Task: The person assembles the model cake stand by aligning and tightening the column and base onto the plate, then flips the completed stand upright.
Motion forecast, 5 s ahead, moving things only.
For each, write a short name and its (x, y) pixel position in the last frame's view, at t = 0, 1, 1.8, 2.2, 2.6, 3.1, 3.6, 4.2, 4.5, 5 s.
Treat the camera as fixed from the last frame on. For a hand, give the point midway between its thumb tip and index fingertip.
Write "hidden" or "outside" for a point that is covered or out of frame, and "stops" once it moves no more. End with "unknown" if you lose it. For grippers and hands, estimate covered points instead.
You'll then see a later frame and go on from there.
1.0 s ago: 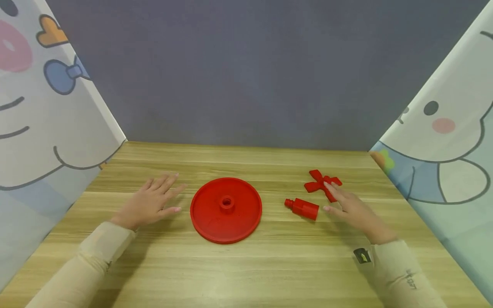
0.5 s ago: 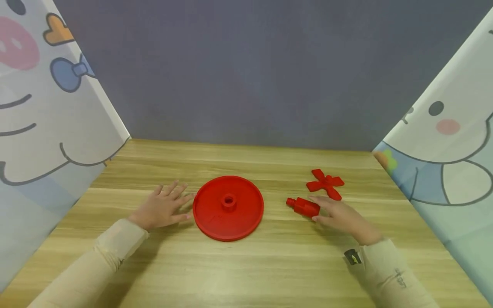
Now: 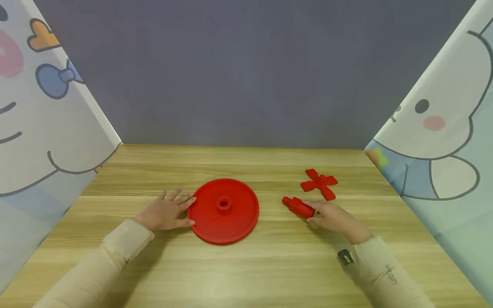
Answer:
red threaded column: (300, 208) (296, 202) (283, 198) (270, 195) (255, 194) (246, 193) (242, 192) (236, 192) (231, 192) (228, 192)
right hand: (308, 214) (302, 206) (291, 199) (278, 196) (263, 194) (253, 193) (248, 191) (240, 187) (235, 185) (222, 187)

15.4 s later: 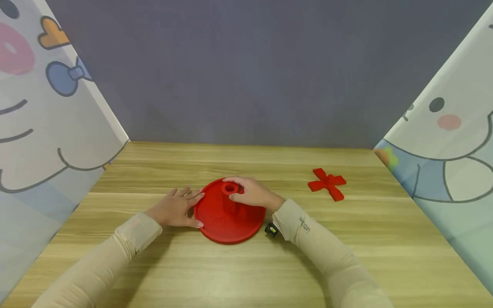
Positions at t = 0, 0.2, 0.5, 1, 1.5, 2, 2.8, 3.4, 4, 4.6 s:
right hand: (224, 190) (225, 191) (225, 190) (223, 190) (222, 191) (223, 195) (226, 193) (297, 177) (338, 177) (340, 188)

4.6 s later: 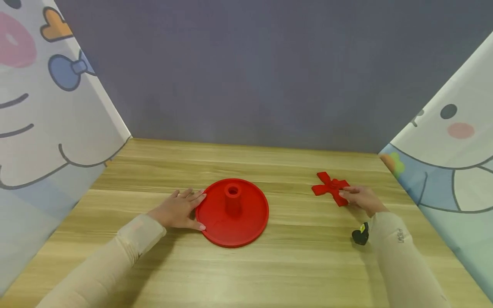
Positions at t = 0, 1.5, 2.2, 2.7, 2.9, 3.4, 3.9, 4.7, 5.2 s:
red cross-shaped base: (331, 187) (311, 193) (304, 194) (291, 182) (282, 179) (268, 174) (255, 171) (244, 174) (240, 177)
right hand: (344, 193) (320, 201) (318, 200) (303, 190) (297, 187) (281, 185) (265, 183) (255, 188) (254, 190)

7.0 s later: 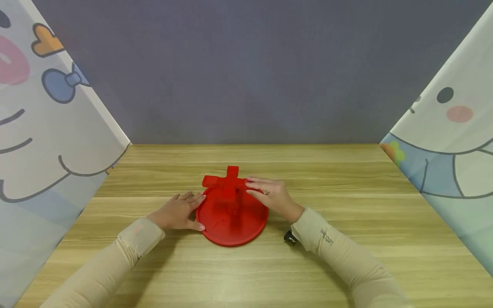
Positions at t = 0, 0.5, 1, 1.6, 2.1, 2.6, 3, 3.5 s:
right hand: (245, 191) (244, 195) (244, 196) (248, 194) (245, 210) (234, 215) (250, 184) (239, 174)

